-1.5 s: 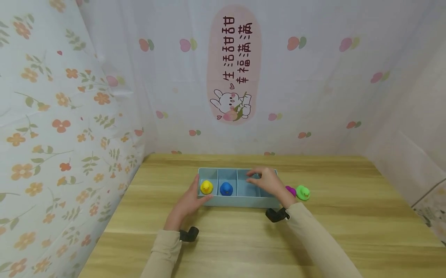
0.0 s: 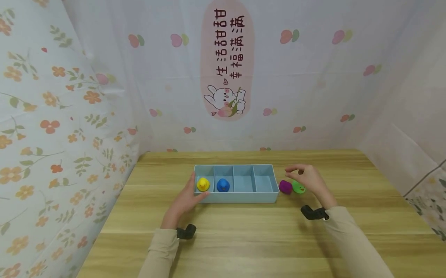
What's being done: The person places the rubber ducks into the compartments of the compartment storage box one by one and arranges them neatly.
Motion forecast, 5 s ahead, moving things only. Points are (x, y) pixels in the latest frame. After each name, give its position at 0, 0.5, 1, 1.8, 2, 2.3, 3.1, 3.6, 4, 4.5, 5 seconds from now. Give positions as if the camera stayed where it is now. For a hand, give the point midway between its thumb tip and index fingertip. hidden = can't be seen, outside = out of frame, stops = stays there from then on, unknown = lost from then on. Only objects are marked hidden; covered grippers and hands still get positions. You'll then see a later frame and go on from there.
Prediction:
green rubber duck: (299, 187) (299, 187) (299, 187) (299, 185) (299, 185) (299, 184) (298, 178) (294, 174) (289, 170) (279, 167) (268, 168)
right hand: (289, 173) (298, 174) (302, 182) (301, 187) (301, 186) (301, 185) (302, 178) (297, 175) (292, 171) (281, 169) (270, 170)

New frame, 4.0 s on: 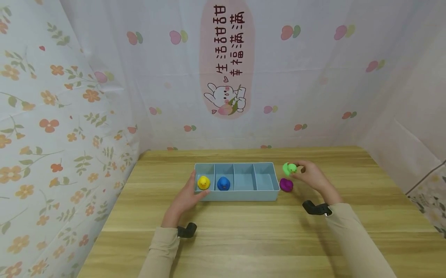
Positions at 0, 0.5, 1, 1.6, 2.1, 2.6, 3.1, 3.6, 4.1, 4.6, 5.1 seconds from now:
green rubber duck: (289, 168) (279, 166) (268, 167) (257, 169) (248, 173) (243, 178) (243, 181) stops
right hand: (293, 170) (282, 168) (270, 169) (259, 171) (251, 175) (246, 180) (245, 184) (244, 185) (242, 179) (246, 176) (257, 174)

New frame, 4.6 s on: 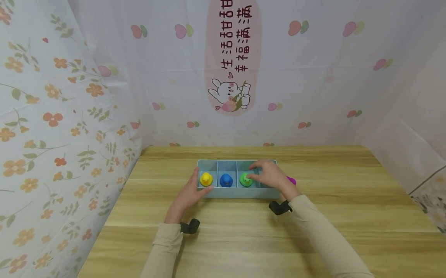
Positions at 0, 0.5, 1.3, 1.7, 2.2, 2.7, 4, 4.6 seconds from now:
right hand: (250, 174) (261, 172) (285, 171) (292, 174) (295, 179) (294, 184) (293, 180) (292, 174)

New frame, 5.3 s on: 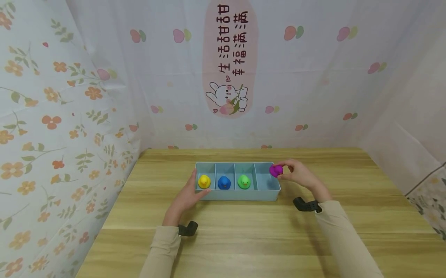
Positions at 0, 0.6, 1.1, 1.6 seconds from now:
purple rubber duck: (276, 170) (266, 174) (263, 178) (263, 180)
right hand: (279, 172) (269, 176) (266, 181) (266, 182)

